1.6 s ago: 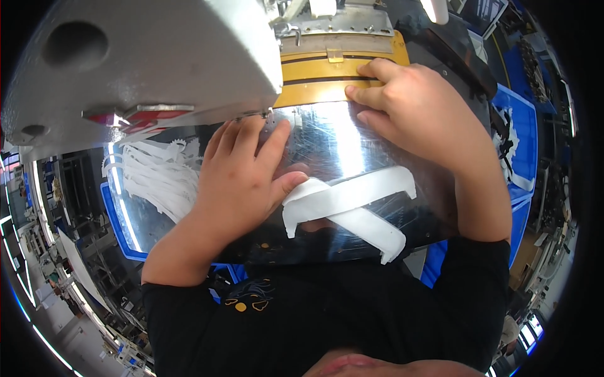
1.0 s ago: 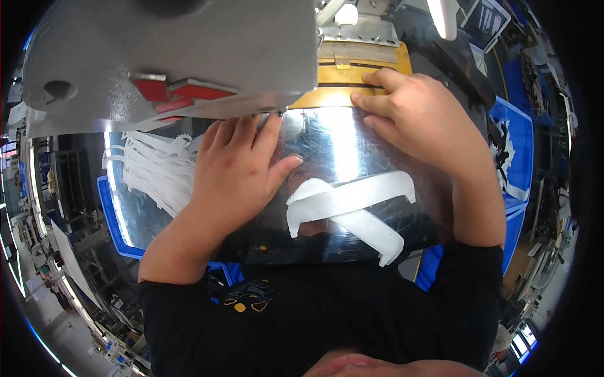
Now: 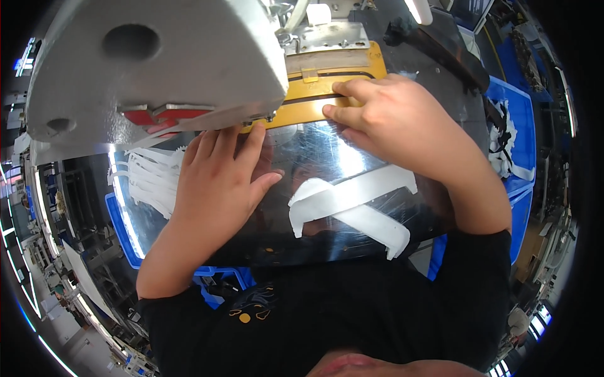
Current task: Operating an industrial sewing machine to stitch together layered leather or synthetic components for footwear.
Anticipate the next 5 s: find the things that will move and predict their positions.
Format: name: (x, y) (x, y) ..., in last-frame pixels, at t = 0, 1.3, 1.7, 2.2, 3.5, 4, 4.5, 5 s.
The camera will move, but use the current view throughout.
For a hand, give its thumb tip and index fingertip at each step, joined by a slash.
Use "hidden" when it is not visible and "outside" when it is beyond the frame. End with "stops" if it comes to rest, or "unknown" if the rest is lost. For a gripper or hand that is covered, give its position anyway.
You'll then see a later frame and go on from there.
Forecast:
yellow hinged sewing template: (307, 96) (278, 114) (169, 139) (169, 138) (257, 130) (257, 128) (259, 126) (294, 119)
left hand: (272, 175)/(260, 124) (268, 170)/(256, 116) (270, 164)/(247, 109) (269, 162)/(249, 107) (284, 206)/(269, 139) (309, 215)/(308, 144) (304, 211)/(305, 149) (296, 211)/(295, 152)
right hand: (349, 125)/(339, 110) (325, 143)/(301, 122) (319, 149)/(295, 132) (317, 148)/(296, 134) (324, 178)/(312, 159) (343, 169)/(345, 156) (340, 126)/(349, 118) (347, 111)/(345, 95)

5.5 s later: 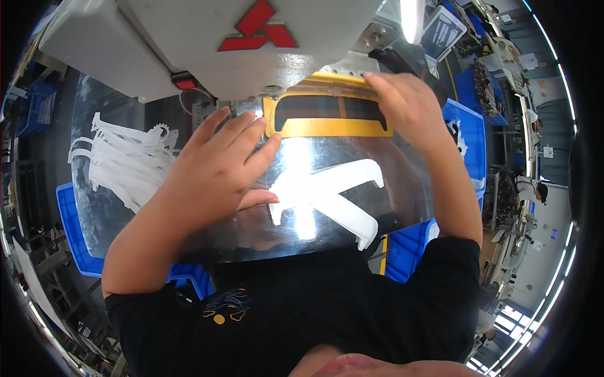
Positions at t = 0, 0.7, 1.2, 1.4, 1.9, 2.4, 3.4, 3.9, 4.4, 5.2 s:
yellow hinged sewing template: (327, 118) (322, 119) (328, 118) (324, 117) (336, 109) (325, 103) stops
dark plaid fabric piece: (330, 107) (320, 108) (329, 109) (332, 114) (115, 94) hidden hidden hidden hidden hidden
white notched strip: hidden hidden hidden hidden hidden hidden (103, 247) (354, 99) (342, 95) (331, 99)
left hand: (268, 197)/(273, 141) (271, 197)/(270, 141) (271, 194)/(271, 138) (275, 188)/(269, 125) (42, 182)/(48, 165) (72, 187)/(72, 187) (63, 227)/(43, 198) (257, 194)/(277, 158) (259, 161)/(271, 131) (262, 169)/(267, 124)
right hand: (378, 101)/(369, 84) (350, 131)/(357, 119) (370, 112)/(374, 100) (393, 133)/(394, 125) (387, 125)/(387, 114) (364, 128)/(362, 119) (351, 154)/(350, 135) (359, 174)/(339, 119) (369, 135)/(367, 121) (370, 114)/(385, 104)

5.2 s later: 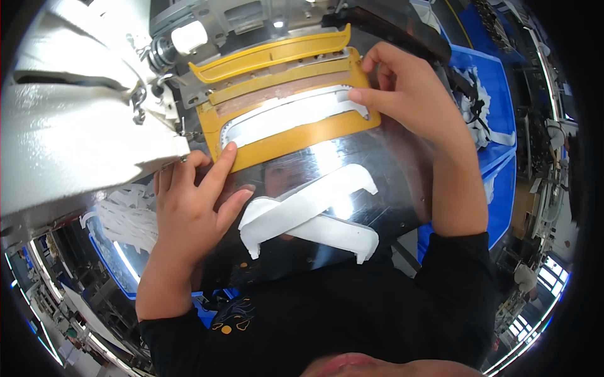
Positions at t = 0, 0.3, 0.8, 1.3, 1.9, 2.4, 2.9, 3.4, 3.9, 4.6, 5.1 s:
white notched strip: (291, 99) (290, 96) (286, 100) (268, 108) (282, 108) (282, 108) (282, 108) (282, 108) (282, 108) (282, 108) hidden
white fabric piece: hidden hidden hidden hidden (280, 207) (281, 193) (286, 186) (284, 184) (286, 193) (453, 133) (268, 110)
stack of white fabric pieces: (307, 202) (307, 202) (307, 202) (307, 202) (279, 222) (286, 204) (291, 194) (299, 196) (302, 203) (302, 190) (302, 189)
left hand: (242, 193)/(230, 148) (242, 191)/(227, 148) (241, 191)/(228, 151) (241, 194)/(228, 156) (241, 188)/(230, 167) (246, 195)/(239, 173) (249, 200)/(248, 191) (267, 215)/(246, 216) (271, 218)/(258, 194) (253, 206)/(245, 187) (245, 190)/(229, 161)
right hand: (353, 98)/(371, 78) (347, 100)/(370, 79) (347, 117)/(351, 96) (317, 143)/(301, 122) (299, 213)/(294, 202) (294, 198)/(304, 184) (290, 209)/(299, 186) (292, 189)/(297, 175) (295, 186)/(290, 183) (473, 85)/(457, 84) (252, 122)/(256, 101)

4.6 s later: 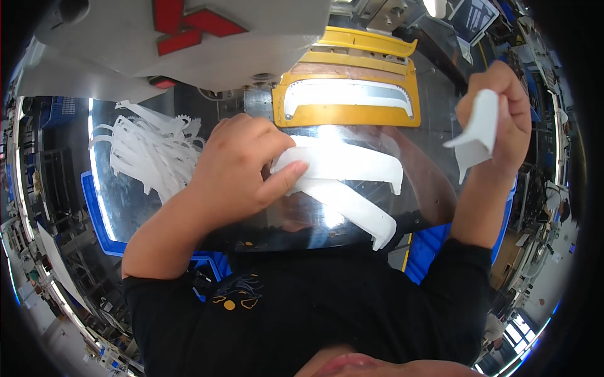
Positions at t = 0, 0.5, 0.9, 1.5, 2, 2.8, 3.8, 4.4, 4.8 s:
white fabric piece: (479, 130) (319, 88) (313, 91) (344, 94) (344, 97) (342, 96) (347, 93) stops
left hand: (290, 167)/(287, 147) (285, 151)/(278, 119) (290, 156)/(285, 115) (273, 152)/(276, 117) (268, 149)/(268, 117) (264, 149)/(267, 121) (280, 188)/(281, 149) (287, 166)/(274, 125) (282, 150)/(271, 120)
right hand: (498, 97)/(487, 96) (307, 92)/(312, 77) (307, 98)/(317, 84) (386, 101)/(400, 103) (388, 102)/(409, 108) (416, 127)/(399, 113) (433, 52)/(437, 40) (433, 46)/(442, 36) (445, 43)/(450, 42)

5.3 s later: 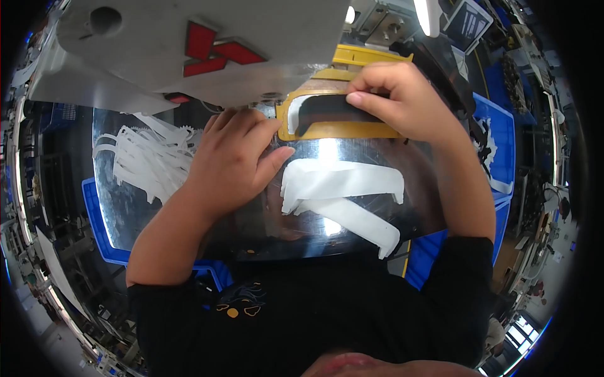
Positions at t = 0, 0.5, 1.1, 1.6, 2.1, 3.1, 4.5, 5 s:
dark plaid fabric piece: (347, 107) (326, 108) (321, 110) (345, 112) (341, 112) (336, 110) (341, 111) (349, 109)
left hand: (283, 154)/(274, 126) (290, 161)/(296, 124) (285, 165)/(289, 129) (277, 164)/(276, 129) (288, 163)/(279, 125) (285, 173)/(292, 120) (279, 176)/(267, 129) (283, 170)/(289, 144)
right hand: (356, 98)/(356, 93) (330, 102)/(336, 98) (330, 108)/(339, 100) (391, 115)/(404, 120) (385, 116)/(399, 123) (383, 122)/(404, 126) (420, 142)/(403, 131) (423, 105)/(414, 96)

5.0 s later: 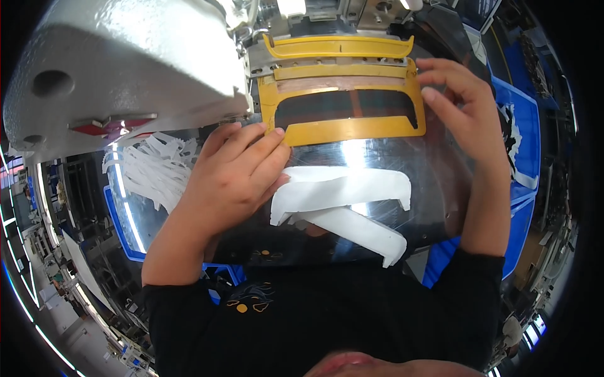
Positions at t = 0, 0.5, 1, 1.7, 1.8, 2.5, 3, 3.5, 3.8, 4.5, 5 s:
yellow hinged sewing template: (342, 102) (344, 103) (342, 103) (288, 109) (287, 110) (288, 114) (309, 111) (326, 87) (324, 74) (321, 75) (318, 83)
left hand: (279, 175)/(282, 148) (275, 177)/(286, 147) (277, 180)/(283, 153) (281, 181)/(281, 134) (279, 182)/(279, 134) (279, 184)/(276, 137) (271, 176)/(271, 140) (270, 173)/(267, 138) (267, 168)/(260, 132) (261, 158)/(249, 113) (263, 159)/(251, 116)
right hand: (430, 92)/(420, 83) (427, 129)/(417, 110) (415, 150)/(407, 129) (358, 151)/(353, 134) (353, 152)/(351, 135) (329, 155)/(313, 138) (364, 152)/(343, 137) (367, 119)/(361, 113) (365, 107)/(361, 99) (363, 107)/(360, 101) (363, 114)/(359, 109)

